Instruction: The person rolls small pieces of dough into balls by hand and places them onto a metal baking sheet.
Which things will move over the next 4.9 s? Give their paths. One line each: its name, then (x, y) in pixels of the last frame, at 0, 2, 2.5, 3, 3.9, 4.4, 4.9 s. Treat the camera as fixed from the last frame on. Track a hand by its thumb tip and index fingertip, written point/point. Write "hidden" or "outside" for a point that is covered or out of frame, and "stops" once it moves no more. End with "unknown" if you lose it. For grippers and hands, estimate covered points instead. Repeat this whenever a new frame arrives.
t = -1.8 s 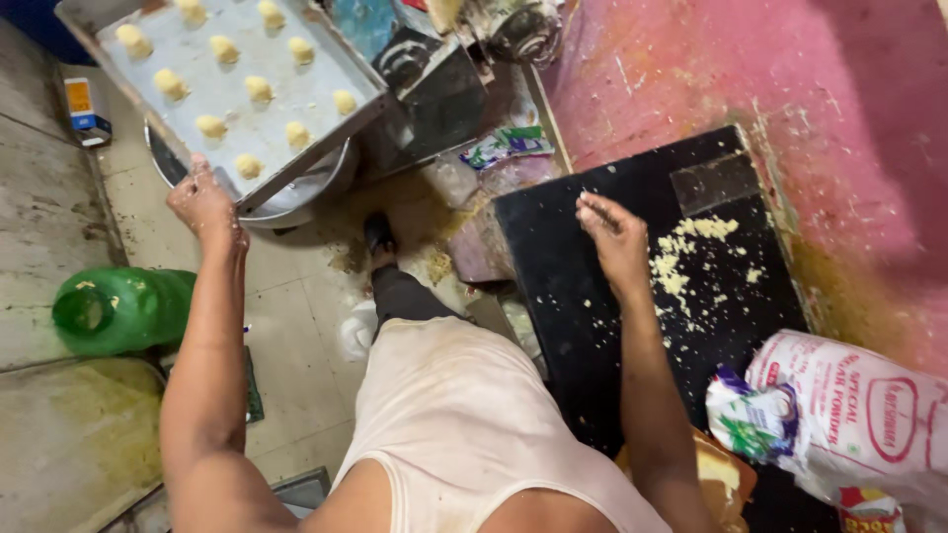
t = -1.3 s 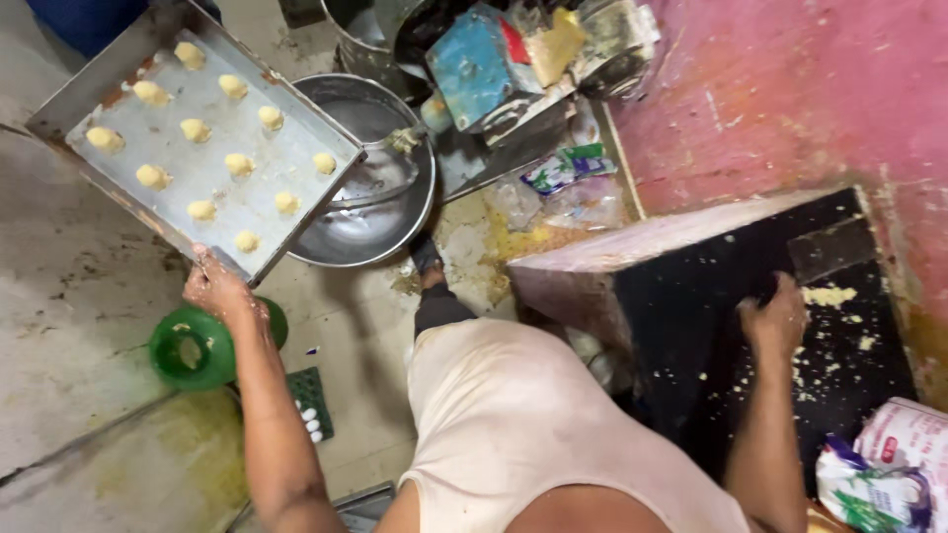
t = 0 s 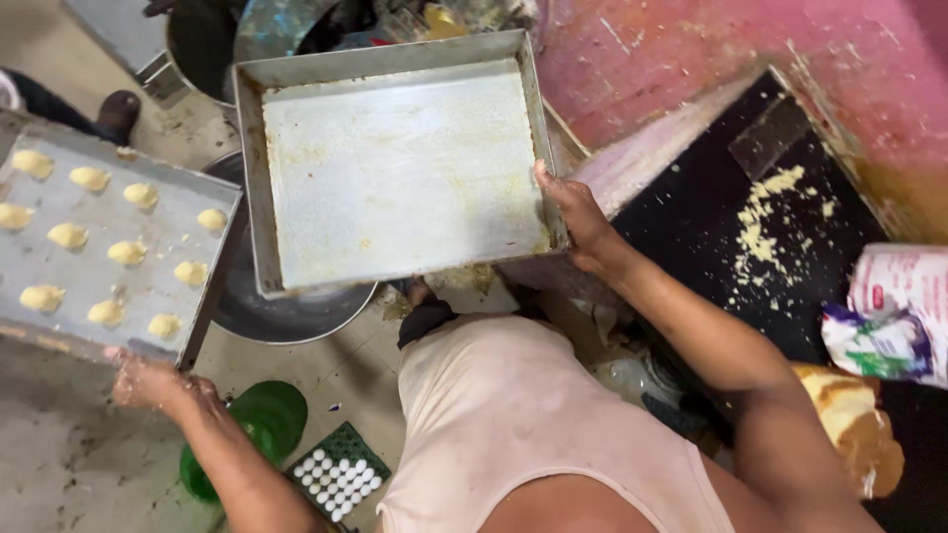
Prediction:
flat metal dough scraper: (769, 136) (769, 136) (769, 136) (752, 165) (737, 191) (754, 196) (798, 310)
left hand: (113, 350)/(147, 364) (357, 457)/(342, 458) (318, 397)/(301, 390) (411, 242)/(409, 224) (704, 202)/(701, 152) (709, 204)/(715, 173) (706, 296)/(727, 263)

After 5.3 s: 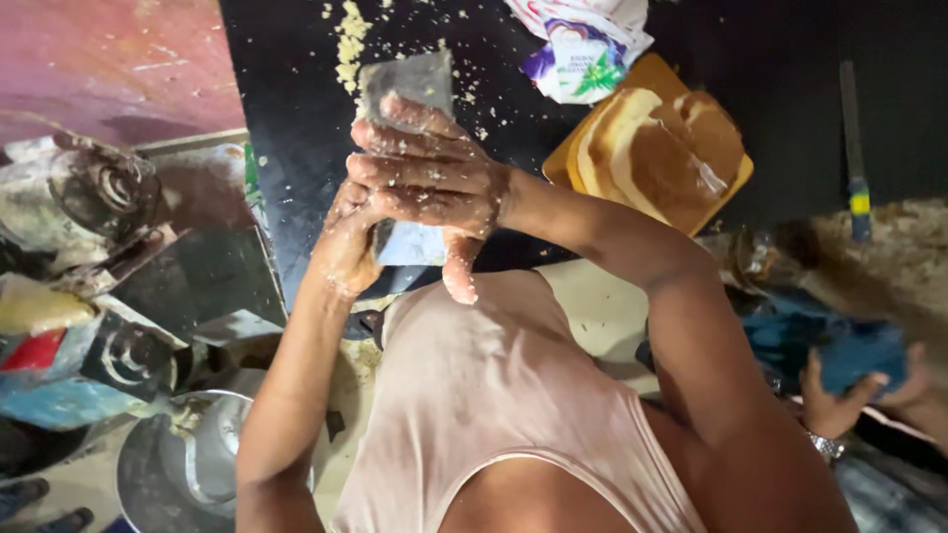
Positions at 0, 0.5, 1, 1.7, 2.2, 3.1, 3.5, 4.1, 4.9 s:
flat metal dough scraper: (407, 148) (433, 177) (436, 207) (396, 200) (337, 167) (352, 170) (370, 177) (344, 131) (419, 171)
left hand: (391, 198)/(388, 156) (401, 192)/(409, 172) (420, 216)/(432, 204) (387, 196)/(401, 182) (339, 172)/(347, 163) (357, 177)/(368, 165) (361, 171)/(373, 166) (337, 133)/(338, 122) (395, 188)/(398, 174)
right hand: (483, 306)/(383, 183) (526, 320)/(380, 209) (526, 326)/(395, 260) (445, 220)/(420, 197) (454, 156)/(438, 144) (547, 126)/(416, 159) (487, 204)/(384, 156) (378, 138)/(386, 61) (437, 217)/(418, 209)

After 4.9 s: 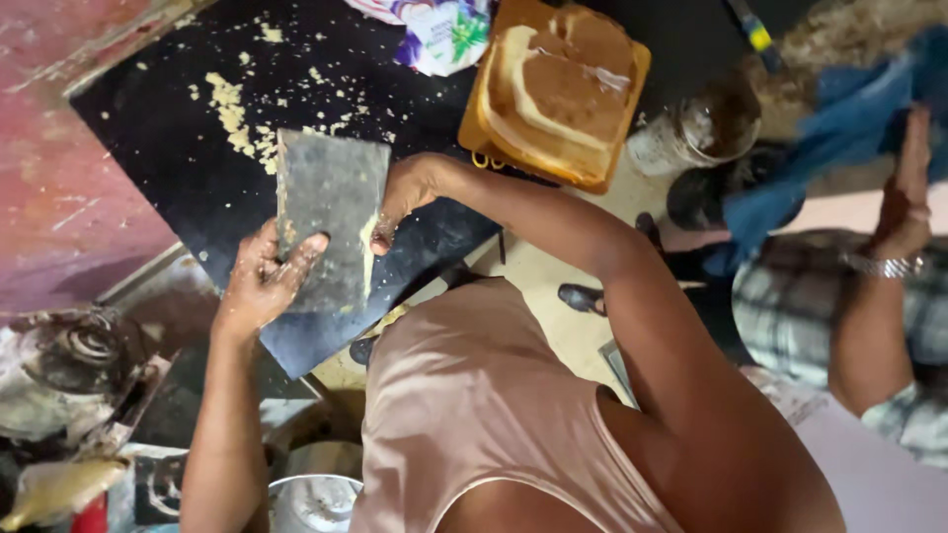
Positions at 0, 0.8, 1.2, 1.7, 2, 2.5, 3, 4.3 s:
flat metal dough scraper: (330, 219) (345, 207) (298, 197) (334, 217) (278, 226) (353, 219) (334, 208) (151, 214)
left hand: (321, 240)/(320, 225) (332, 238)/(324, 208) (296, 235)/(286, 228) (318, 248)/(317, 240) (297, 238)/(288, 224) (332, 217)/(344, 200) (316, 212)/(320, 199) (182, 230)/(180, 234)
right hand: (381, 245)/(363, 244) (317, 137)/(286, 138) (377, 52)/(267, 64) (383, 41)/(257, 50) (421, 29)/(290, 16) (446, 64)/(306, 105) (476, 57)/(351, 34) (319, 220)/(296, 200)

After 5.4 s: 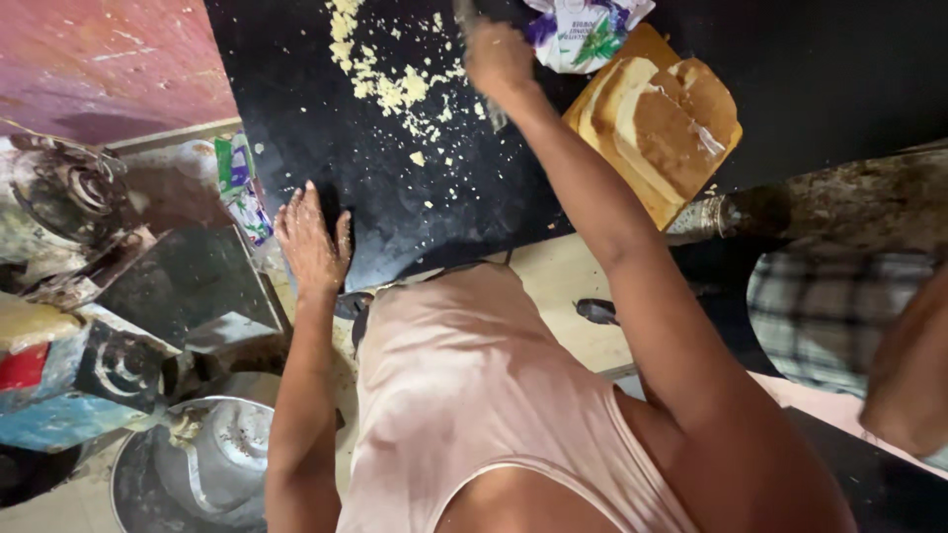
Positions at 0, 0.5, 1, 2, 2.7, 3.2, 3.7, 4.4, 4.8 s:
flat metal dough scraper: (480, 62) (511, 32) hidden hidden hidden (401, 120) (388, 169) (499, 75) (532, 191)
yellow dough crumbs: (385, 77) (385, 77) (385, 77) (385, 77) (385, 77) (390, 116) (455, 71) stops
right hand: (483, 54)/(489, 42) (495, 23)/(504, 7) unknown

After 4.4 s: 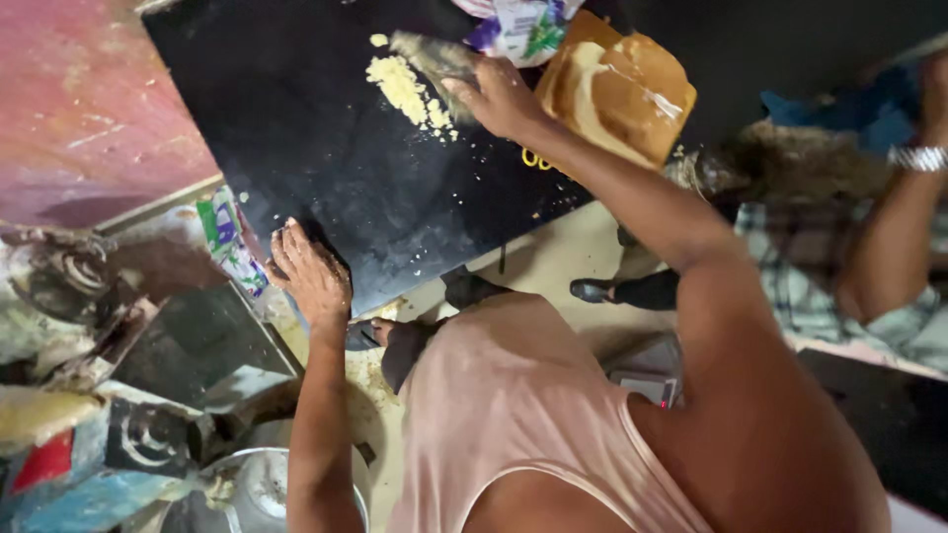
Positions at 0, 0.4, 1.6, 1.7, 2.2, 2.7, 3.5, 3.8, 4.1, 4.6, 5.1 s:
flat metal dough scraper: (441, 70) (504, 175) (425, 83) (451, 95) (473, 94) (482, 52) (434, 55) (411, 53) (392, 51) (355, 48) (456, 17)
left hand: (321, 247)/(290, 221) (320, 233)/(287, 210) (305, 225)/(266, 202) (307, 225)/(270, 203) (316, 246)/(278, 225) (321, 253)/(285, 234) (324, 250)/(288, 231) (324, 247)/(290, 227) (327, 248)/(293, 229) stops
right hand: (455, 89)/(443, 71) (504, 155)/(523, 132) (440, 64)/(447, 35) (460, 66)/(465, 37) (463, 68)/(470, 49) (476, 35)/(471, 3) (415, 21)/(418, 8) unknown

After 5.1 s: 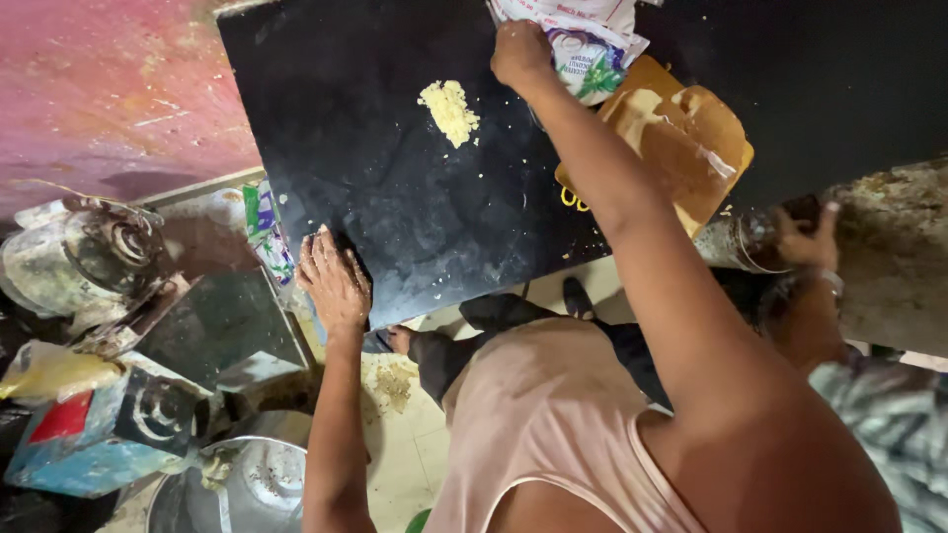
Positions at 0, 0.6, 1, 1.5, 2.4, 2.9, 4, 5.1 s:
flat metal dough scraper: (507, 52) (476, 118) (496, 133) (414, 146) (389, 150) (315, 48) stops
yellow dough crumbs: (449, 111) (445, 119) (429, 118) (429, 118) (423, 130) (420, 135) (411, 116) (414, 100)
left hand: (349, 252)/(322, 228) (357, 250)/(330, 224) (380, 251)/(353, 226) (388, 190)/(390, 181) (359, 206)/(377, 173) (301, 93)/(297, 79) (339, 237)/(304, 209) (349, 222)/(317, 194)
right hand: (498, 56)/(505, 46) (479, 95)/(485, 91) (501, 110)/(501, 115) (481, 129)/(475, 123) (430, 109)/(422, 113) (437, 148)/(431, 146) (425, 126)/(424, 100) (431, 153)/(426, 144)

